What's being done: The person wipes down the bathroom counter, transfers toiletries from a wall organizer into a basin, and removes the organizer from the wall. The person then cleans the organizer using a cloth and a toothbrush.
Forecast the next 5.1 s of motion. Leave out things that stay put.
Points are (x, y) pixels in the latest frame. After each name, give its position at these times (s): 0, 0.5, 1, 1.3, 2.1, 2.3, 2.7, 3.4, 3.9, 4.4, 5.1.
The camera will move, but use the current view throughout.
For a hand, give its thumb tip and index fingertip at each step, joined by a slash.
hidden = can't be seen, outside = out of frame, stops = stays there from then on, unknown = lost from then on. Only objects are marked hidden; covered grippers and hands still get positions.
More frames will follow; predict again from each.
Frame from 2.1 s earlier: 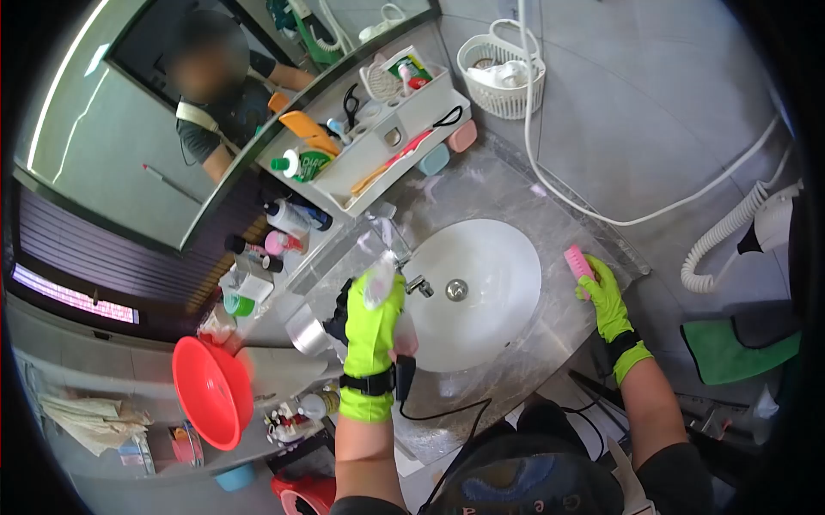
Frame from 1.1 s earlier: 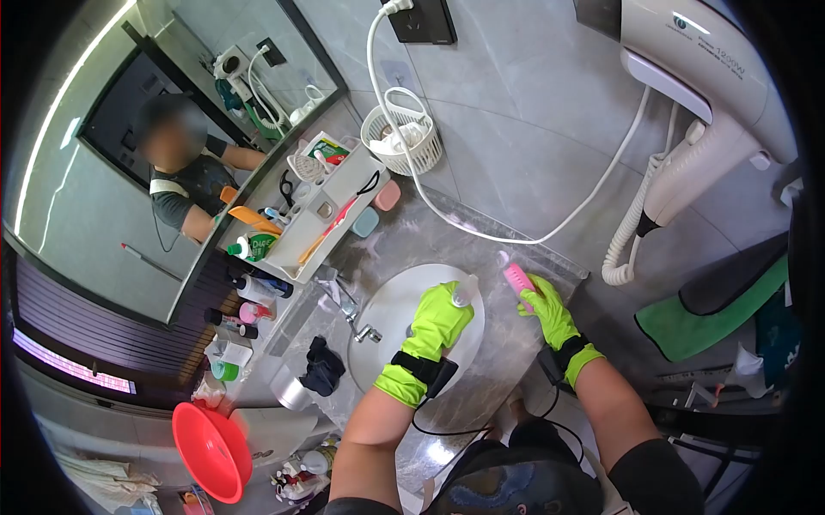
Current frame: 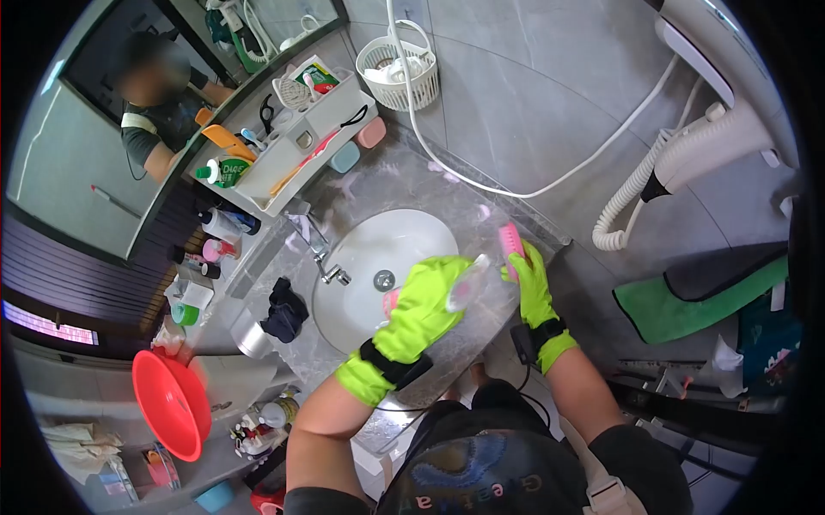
spray cleaner bottle: (451, 291) (403, 293) (312, 432) (316, 439) (306, 408) (303, 400) (300, 397) (193, 371) (135, 389) (206, 351) (216, 322)
pink sponge: (511, 246) (512, 244) (421, 175) (456, 201) (371, 167) (351, 209) (344, 208) (383, 167) (382, 164) (369, 191) (350, 233)
left hand: (468, 284)/(483, 268) (418, 286)/(419, 269) (292, 432)/(276, 427) (294, 448)/(279, 440) (290, 414)/(276, 411) (285, 404)/(273, 402) (284, 394)/(271, 386) (164, 366)/(159, 366) (110, 391)/(104, 396) (193, 334)/(187, 340) (213, 307)/(204, 316)
right hand: (515, 254)/(516, 241) (505, 261)/(514, 233) (419, 189)/(425, 160) (452, 220)/(461, 180) (365, 183)/(371, 164) (351, 224)/(358, 205) (344, 223)/(340, 197) (384, 182)/(381, 155) (379, 175)/(385, 158) (354, 198)/(359, 178) (367, 243)/(362, 225)

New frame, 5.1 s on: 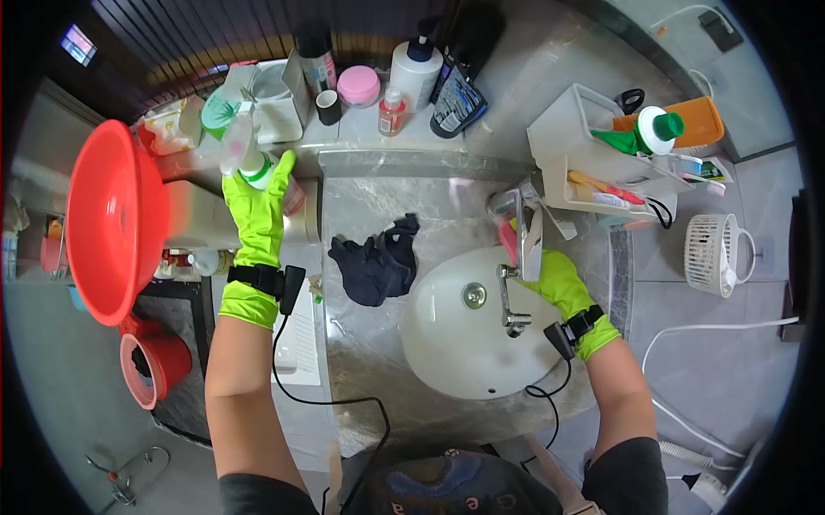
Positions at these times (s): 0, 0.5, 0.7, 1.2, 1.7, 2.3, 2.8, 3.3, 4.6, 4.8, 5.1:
pink sponge: (508, 239) (500, 239) (482, 214) (370, 278) (438, 200) (557, 290) (525, 273) (542, 226) (587, 226) (585, 227) (598, 234)
dark cloth: (376, 263) (376, 263) (395, 260) (376, 365) (376, 361) (376, 359) (372, 358) (367, 355) (358, 351) (358, 340) (372, 357)
left hand: (287, 159)/(257, 153) (297, 246)/(232, 213) (400, 302)/(397, 253) (387, 392)/(365, 374) (384, 391)/(362, 369) (388, 390)/(365, 369) (388, 383)/(364, 363) (389, 387)/(364, 367) (388, 383)/(357, 358) (394, 377)/(358, 345) (401, 388)/(367, 345)
right hand: (517, 272)/(523, 246) (496, 269)/(498, 228) (475, 246)/(480, 203) (354, 314)/(356, 258) (410, 227)/(449, 188) (548, 318)/(564, 289) (529, 321)/(538, 276) (545, 262)/(557, 226) (588, 246)/(607, 222) (590, 249)/(605, 223) (601, 271)/(627, 248)

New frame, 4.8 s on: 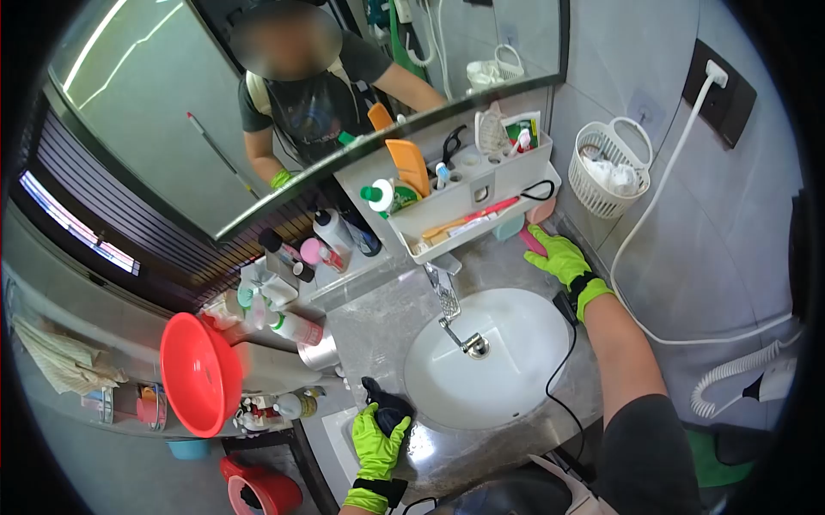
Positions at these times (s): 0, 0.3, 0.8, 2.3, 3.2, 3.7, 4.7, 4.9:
red plastic basin: (201, 373) (201, 373) (201, 373) (201, 373) (207, 368) (192, 395) (340, 406) (351, 403)
bunch of green toothpaste, orange comb and blue toothbrush: (398, 184) (398, 184) (401, 180) (184, 235) (209, 423) (173, 433) (243, 431) (257, 423)
left hand: (409, 424)/(375, 407) (391, 419)/(363, 397) (433, 203)/(394, 162) (226, 220)/(209, 221) (194, 419)/(195, 419) (155, 427)/(155, 425) (250, 438)/(248, 426) (264, 425)/(261, 419)
right hand: (527, 258)/(534, 228) (542, 268)/(551, 235) (547, 288)/(557, 294) (540, 281)/(549, 280) (554, 332)/(564, 332) (549, 362)/(567, 369) (429, 395)/(426, 391) (434, 386)/(431, 383)

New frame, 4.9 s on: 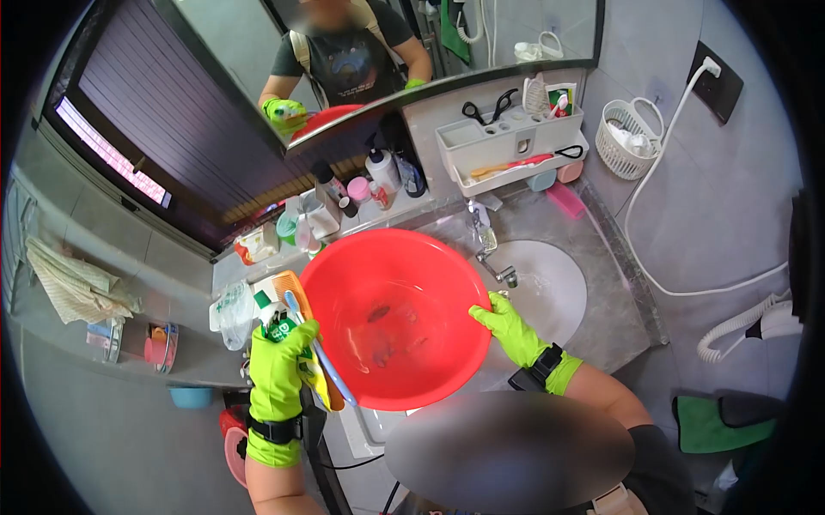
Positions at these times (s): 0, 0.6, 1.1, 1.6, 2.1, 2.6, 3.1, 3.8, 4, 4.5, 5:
red plastic basin: (393, 319) (410, 302) stops
bunch of green toothpaste, orange comb and blue toothbrush: (297, 332) (410, 297) (435, 270) (413, 294) (411, 308) stops
red and orange toothbrush: (513, 164) (513, 164) (513, 164) (513, 164) (525, 164) (519, 170) (519, 175) (483, 155) (433, 238) (433, 308) (434, 304)
black hair tie: (569, 152) (569, 152) (569, 152) (569, 152) (569, 152) (569, 152) (570, 148) (491, 252) (465, 282) (448, 288) (448, 288)
left hand: (310, 326)/(307, 321) (422, 306)/(417, 298) (451, 274)/(439, 262) (429, 277)/(419, 268) (523, 187)/(503, 163) (513, 186)/(501, 171) (510, 182)/(501, 170) (465, 154)/(464, 127) (417, 230)/(416, 211) (415, 270)/(421, 263) (341, 242)/(347, 227)
right hand: (472, 308)/(468, 308) (507, 307)/(504, 323) (529, 262)/(524, 256) (546, 246)/(542, 239) (563, 279)/(558, 267) (575, 231)/(571, 219) (569, 163)/(566, 154) (522, 223)/(515, 218) (482, 284)/(469, 280) (512, 185)/(509, 161) (518, 181)/(512, 169)

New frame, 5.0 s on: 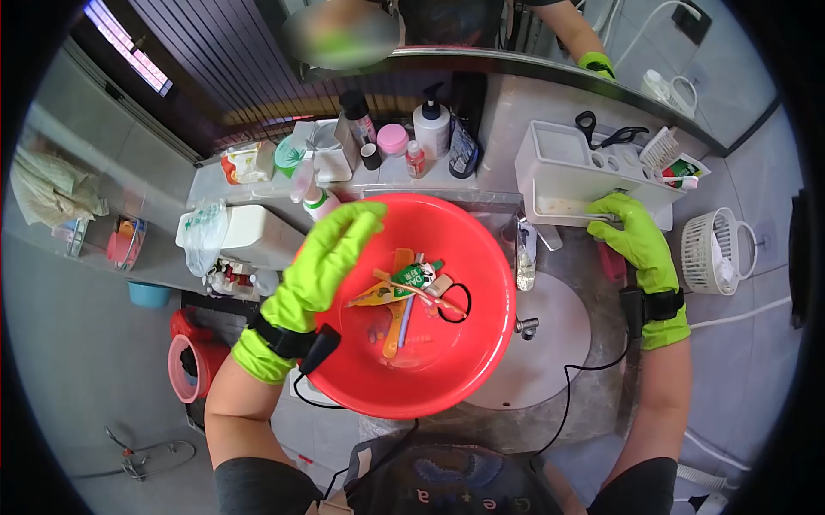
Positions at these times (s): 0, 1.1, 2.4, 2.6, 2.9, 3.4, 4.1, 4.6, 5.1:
red plastic basin: (405, 305) (405, 305) (405, 305) (405, 305) (405, 305) (426, 316) (419, 319) (437, 326) (417, 325)
small clear tube: (596, 215) (521, 325) hidden hidden hidden hidden hidden hidden hidden
black scissors: (606, 133) (627, 130) (433, 342) stops
toothpaste tube and pink toothbrush: (682, 174) (682, 173) (477, 304) (480, 295) (469, 297) (455, 335) stops
white hairbrush: (659, 151) (659, 151) (659, 151) (659, 151) (679, 152) (581, 205) hidden hidden (423, 311)
white plastic basket: (712, 252) (712, 252) (712, 252) (712, 252) (712, 252) (712, 252) (712, 252) (738, 219) (392, 288)
left hand: (349, 232)/(363, 207) (618, 142)/(628, 141) (610, 204)/(631, 172) (668, 191)/(671, 162) (683, 184)/(694, 161) (603, 247)/(621, 238) (687, 311)/(720, 270) (739, 261)/(739, 228) (376, 318)/(371, 290)
right hand: (593, 232)/(590, 212) (658, 168)/(703, 153) (490, 310)/(477, 297) (490, 308)/(485, 272) (478, 324)/(505, 266) (487, 340)/(521, 287) (478, 402)/(483, 376) (476, 397)/(479, 376) (478, 388)/(476, 372)

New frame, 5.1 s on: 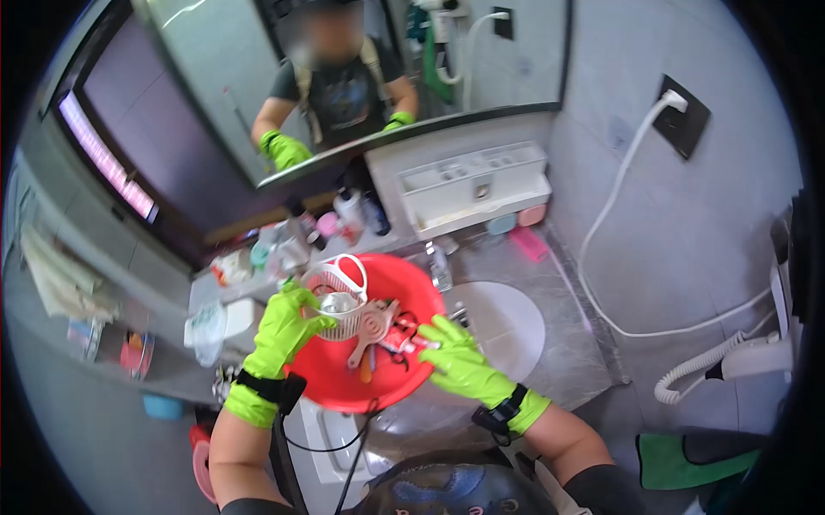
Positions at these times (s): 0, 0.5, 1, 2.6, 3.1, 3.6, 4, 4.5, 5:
dark cloth: hidden (356, 393) (356, 393) (356, 393) (356, 393) (356, 393) (356, 381) (449, 331) (551, 318)
red plastic basin: (366, 332) (361, 331) (322, 348) (198, 477) (217, 471) stops
white plastic basket: (335, 303) (206, 475) stops
left hand: (330, 324)/(322, 306) (294, 362)/(285, 361) (286, 416)/(289, 392) (216, 486)/(214, 486) (230, 485)/(228, 483) (231, 487)/(231, 486) (227, 432)/(238, 433) (358, 370)/(346, 354) (409, 249)/(385, 223)
right hand: (431, 370)/(421, 354) (433, 368)/(423, 358) (408, 379)/(394, 381) (308, 475)/(302, 454) (333, 484)/(333, 465) (384, 444)/(383, 427) (365, 403)/(351, 371) (469, 330)/(474, 319) (547, 330)/(562, 310)

